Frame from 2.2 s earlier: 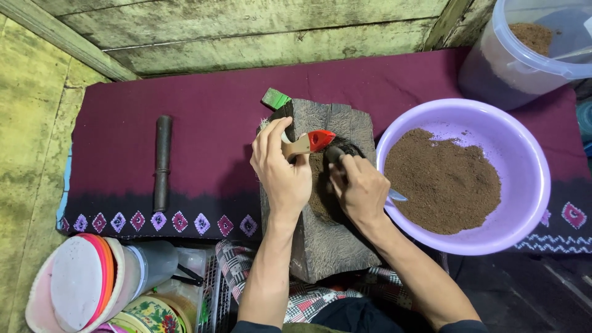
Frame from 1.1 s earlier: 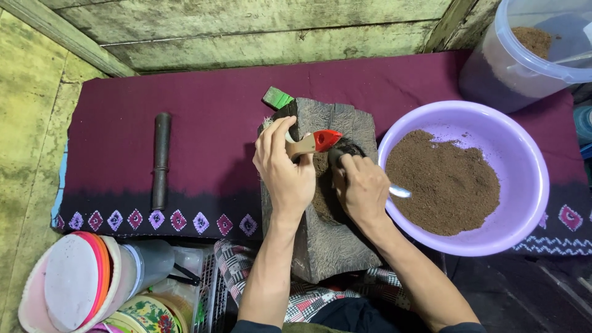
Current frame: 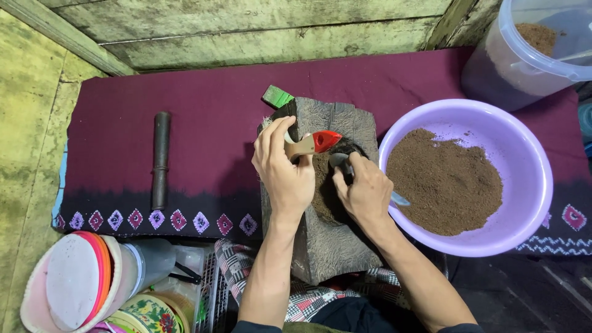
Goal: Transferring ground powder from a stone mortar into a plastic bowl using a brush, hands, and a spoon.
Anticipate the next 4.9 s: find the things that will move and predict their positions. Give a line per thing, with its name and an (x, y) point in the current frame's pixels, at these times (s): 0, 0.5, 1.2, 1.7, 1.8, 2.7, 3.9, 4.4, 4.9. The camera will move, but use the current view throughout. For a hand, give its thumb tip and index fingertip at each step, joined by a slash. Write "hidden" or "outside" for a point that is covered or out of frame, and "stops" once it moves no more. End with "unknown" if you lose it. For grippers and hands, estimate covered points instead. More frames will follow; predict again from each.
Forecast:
metal spoon: (367, 181) (365, 181) (368, 180) (373, 186) (363, 176) (358, 181) (356, 177) stops
right hand: (338, 170)/(350, 169) (340, 168)/(350, 171) (341, 167)/(351, 167) (340, 173)/(351, 173) (336, 166)/(344, 167) (328, 172)/(341, 173) (326, 173)/(335, 171) stops

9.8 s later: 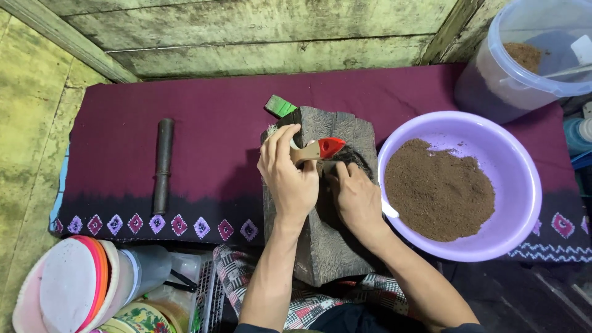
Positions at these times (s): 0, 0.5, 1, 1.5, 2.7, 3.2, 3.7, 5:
metal spoon: (358, 190) (355, 186) (361, 187) (365, 190) (363, 188) (359, 188) hidden (368, 207)
right hand: (329, 179)/(340, 175) (325, 174)/(338, 165) (331, 179)/(341, 171) (333, 187)/(343, 178) (331, 182)/(344, 174) (337, 178)/(347, 178) (343, 176)/(352, 178) (354, 207)/(353, 209)

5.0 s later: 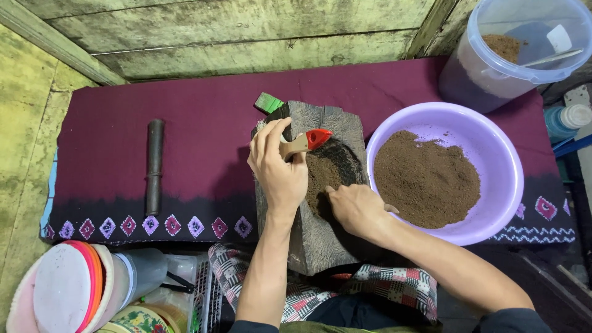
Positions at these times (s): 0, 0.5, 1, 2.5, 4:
paintbrush with red-tipped handle: (293, 147) (292, 147) (327, 227) (313, 184) (307, 168)
metal spoon: (356, 199) (327, 196) (369, 177) (395, 175) (324, 203)
left hand: (302, 137)/(292, 122) (301, 137)/(292, 122) (373, 231)/(369, 196) (340, 157)/(333, 155) (300, 156)/(309, 129)
right hand: (342, 199)/(343, 201) (330, 212)/(333, 206) (360, 189)/(360, 182) (403, 190)/(396, 174) (331, 212)/(333, 208)

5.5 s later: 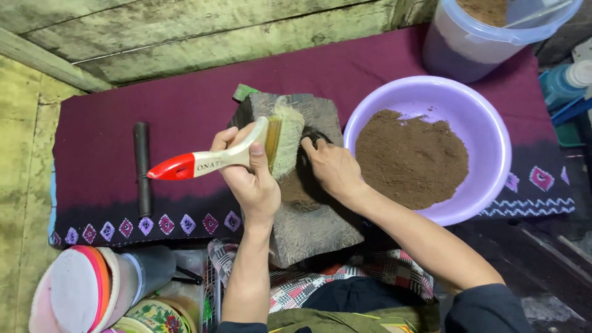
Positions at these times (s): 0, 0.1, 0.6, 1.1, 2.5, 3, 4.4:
paintbrush with red-tipped handle: (236, 155) (231, 153) (233, 150) (240, 154) (400, 151) (424, 139) (411, 125)
metal spoon: (322, 155) (318, 156) (315, 179) (311, 194) (455, 149) (453, 161) (452, 156)
left hand: (260, 142)/(241, 132) (255, 141)/(235, 132) (251, 140)/(239, 130) (262, 144)/(249, 133) (394, 173)/(388, 157) (407, 153)/(411, 139) (400, 133)/(404, 129)
right hand: (323, 153)/(313, 148) (320, 155)/(313, 154) (317, 184)/(315, 185) (318, 203)/(331, 202) (466, 159)/(467, 151) (458, 163)/(456, 160) (453, 160)/(453, 156)

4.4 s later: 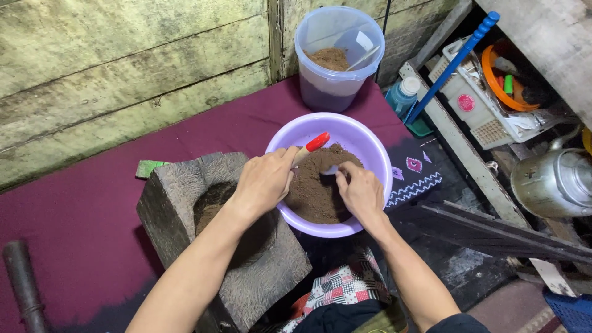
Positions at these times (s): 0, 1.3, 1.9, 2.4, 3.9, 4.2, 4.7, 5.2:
paintbrush with red-tipped handle: (294, 160) (294, 160) (296, 166) (290, 162) (274, 147) (277, 151) (275, 149) (271, 148)
metal spoon: (339, 172) (339, 150) (357, 192) (337, 195) (317, 191) (350, 187) (343, 166) (308, 180)
left hand: (289, 169)/(290, 165) (290, 170)/(288, 166) (290, 176)/(290, 170) (286, 175)/(286, 168) (280, 160)/(274, 148) (277, 166)/(273, 158) (276, 164)/(271, 154) (275, 162)/(268, 152)
right hand: (341, 175)/(340, 172) (341, 154)/(341, 153) (360, 196)/(359, 195) (336, 200)/(335, 198) (323, 196)/(319, 197) (354, 192)/(353, 192) (347, 164)/(346, 163) (310, 183)/(307, 182)

